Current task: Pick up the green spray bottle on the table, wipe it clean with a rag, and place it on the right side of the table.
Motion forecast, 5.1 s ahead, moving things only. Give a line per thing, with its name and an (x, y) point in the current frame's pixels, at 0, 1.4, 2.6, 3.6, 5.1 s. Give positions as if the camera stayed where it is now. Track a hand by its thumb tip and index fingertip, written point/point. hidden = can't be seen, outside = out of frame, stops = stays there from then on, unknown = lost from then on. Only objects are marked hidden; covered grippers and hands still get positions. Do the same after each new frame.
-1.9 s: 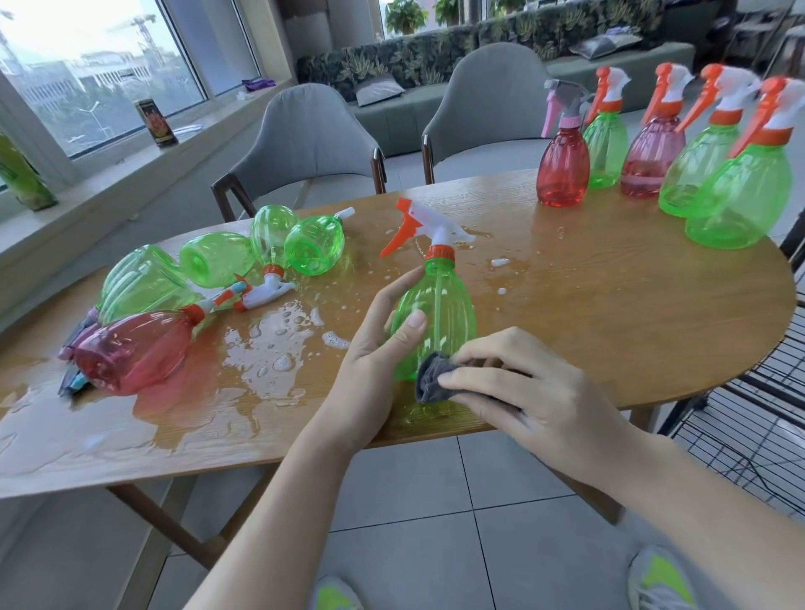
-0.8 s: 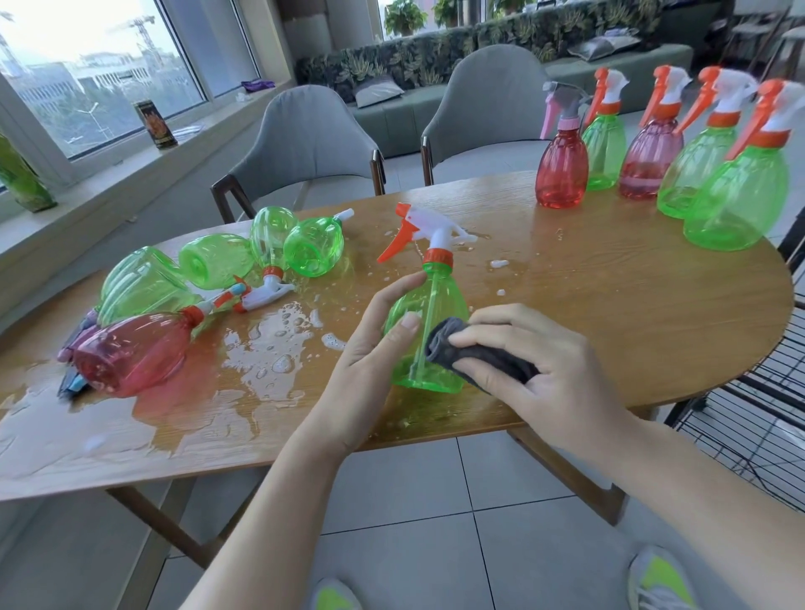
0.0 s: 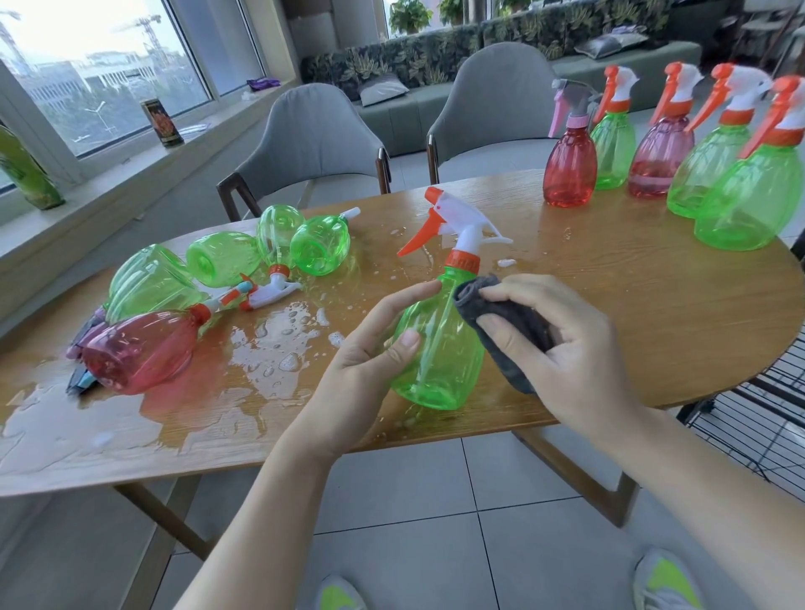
dark gray rag: (506, 327) (496, 330) (492, 316) (445, 364) (484, 319)
left hand: (424, 334)/(437, 293) (427, 326)/(429, 290) (424, 335)/(422, 285) (410, 313)/(425, 287) (413, 322)/(422, 289)
right hand: (489, 321)/(484, 297) (481, 322)/(474, 299) (479, 301)/(477, 273) (446, 360)/(437, 340) (472, 310)/(463, 288)

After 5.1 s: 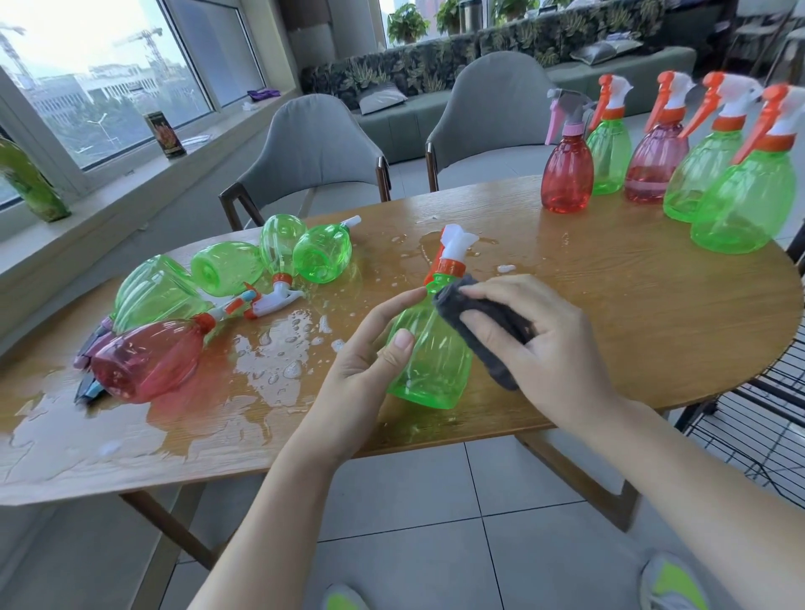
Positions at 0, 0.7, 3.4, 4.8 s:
green spray bottle with white and orange trigger: (433, 327) (431, 324) (450, 325) (432, 326)
dark gray rag: (484, 325) (478, 340) (498, 335) (487, 334)
left hand: (415, 329)/(423, 296) (423, 328)/(421, 288) (430, 317)/(448, 292) (408, 335)/(426, 300)
right hand: (472, 316)/(463, 295) (466, 332)/(457, 312) (486, 324)/(477, 301) (473, 325)/(464, 304)

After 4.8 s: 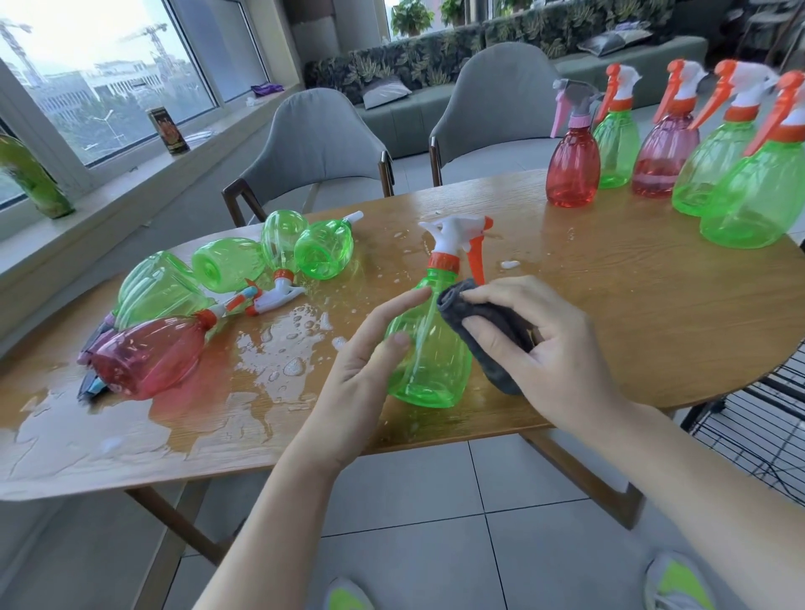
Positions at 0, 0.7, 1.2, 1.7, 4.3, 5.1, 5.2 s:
green spray bottle with white and orange trigger: (433, 323) (423, 316) (430, 323) (426, 326) (410, 318) (435, 301) (450, 318)
dark gray rag: (489, 331) (422, 382) (483, 312) (473, 328) (461, 357) (472, 349) (502, 323)
left hand: (409, 332)/(427, 296) (400, 320)/(420, 287) (408, 337)/(424, 305) (384, 334)/(418, 299) (424, 341)/(404, 282) (432, 319)/(426, 268) (433, 328)/(437, 279)
right hand: (474, 322)/(465, 300) (435, 384)/(422, 368) (472, 297)/(464, 273) (459, 319)/(450, 296) (462, 340)/(458, 312) (472, 338)/(462, 310) (496, 310)/(483, 281)

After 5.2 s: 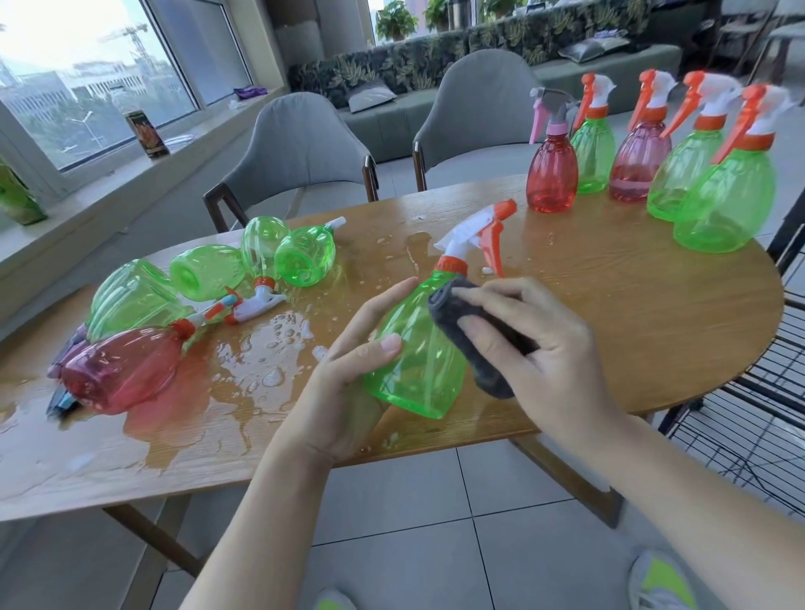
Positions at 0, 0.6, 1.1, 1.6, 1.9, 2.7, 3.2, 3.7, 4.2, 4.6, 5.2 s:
green spray bottle with white and orange trigger: (428, 327) (420, 299) (418, 291) (421, 304) (408, 293) (405, 300) (447, 297) (504, 294) (500, 297) (487, 299) (471, 302)
dark gray rag: (479, 332) (488, 325) (490, 328) (465, 296) (496, 311) (522, 300) (543, 265) (565, 236) (582, 237) (547, 270) (577, 275)
left hand: (410, 338)/(415, 287) (411, 293)/(411, 255) (409, 253)/(405, 270) (426, 279)/(412, 267) (392, 262)/(387, 263) (425, 281)/(395, 250) (488, 330)/(455, 261) (521, 357)/(492, 271) (513, 357)/(490, 278) (517, 347)/(476, 275) (500, 350)/(457, 279)
right hand: (472, 319)/(459, 290) (483, 309)/(472, 281) (483, 321)/(470, 298) (471, 293)/(467, 270) (488, 298)/(485, 278) (514, 284)/(515, 276) (539, 238)/(540, 223) (570, 213)/(571, 195) (581, 220)/(582, 204) (545, 269)/(546, 254) (575, 244)/(576, 225)

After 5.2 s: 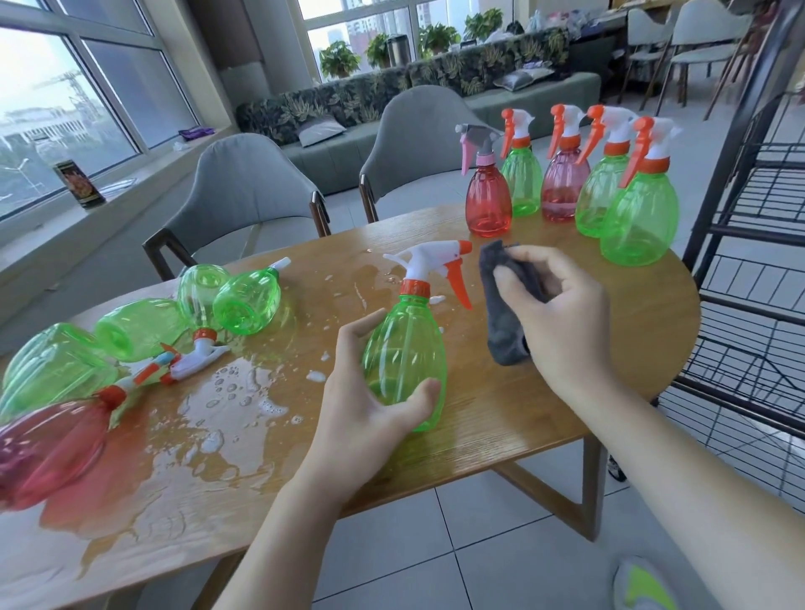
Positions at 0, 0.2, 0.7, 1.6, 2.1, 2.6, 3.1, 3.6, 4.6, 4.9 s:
green spray bottle with white and orange trigger: (407, 342) (412, 343) (412, 345) (425, 359) (435, 365) (412, 339) (420, 344) (430, 339) (412, 350) (410, 343)
dark gray rag: (508, 304) (488, 298) (502, 321) (536, 315) (515, 315) (480, 359) (480, 348) (473, 350) (467, 343) (459, 337)
left hand: (440, 389)/(392, 319) (445, 392)/(398, 320) (438, 398)/(399, 323) (420, 435)/(417, 331) (430, 437)/(435, 336) (428, 403)/(385, 310) (448, 410)/(409, 312) (448, 410)/(422, 318) (437, 397)/(406, 311) (437, 384)/(392, 300)
right hand: (503, 274)/(501, 256) (493, 262)/(491, 245) (486, 280)/(483, 258) (509, 280)/(491, 269) (486, 276)/(467, 260) (454, 317)/(450, 314) (463, 294)/(460, 291) (433, 286)/(442, 307) (419, 295)/(422, 299) (446, 276)/(436, 278)

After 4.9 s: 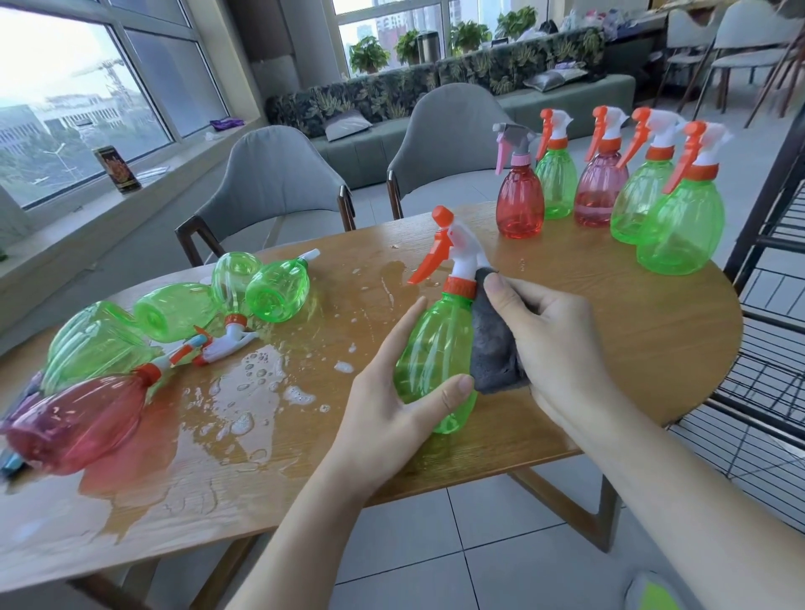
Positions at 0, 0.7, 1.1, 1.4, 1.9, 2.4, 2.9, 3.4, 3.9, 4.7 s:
green spray bottle with white and orange trigger: (444, 340) (446, 341) (443, 339) (444, 340) (464, 349) (455, 348) (451, 345) (454, 345) (452, 346) (558, 217)
dark gray rag: (496, 336) (473, 301) (492, 310) (537, 298) (523, 251) (460, 294) (494, 278) (517, 295) (530, 313) (655, 317)
left hand: (471, 382)/(428, 296) (474, 384)/(435, 298) (470, 379)/(434, 302) (465, 382)/(439, 303) (483, 397)/(457, 314) (479, 391)/(451, 309) (475, 389)/(448, 310) (477, 391)/(452, 311) (473, 387)/(449, 307) (584, 245)/(532, 208)
right hand: (485, 275)/(476, 276) (461, 296)/(459, 266) (487, 310)/(476, 285) (524, 276)/(520, 244) (522, 233)/(525, 212) (458, 297)/(454, 276) (489, 277)/(483, 253) (506, 279)/(498, 256) (518, 284)/(515, 268) (658, 274)/(657, 262)

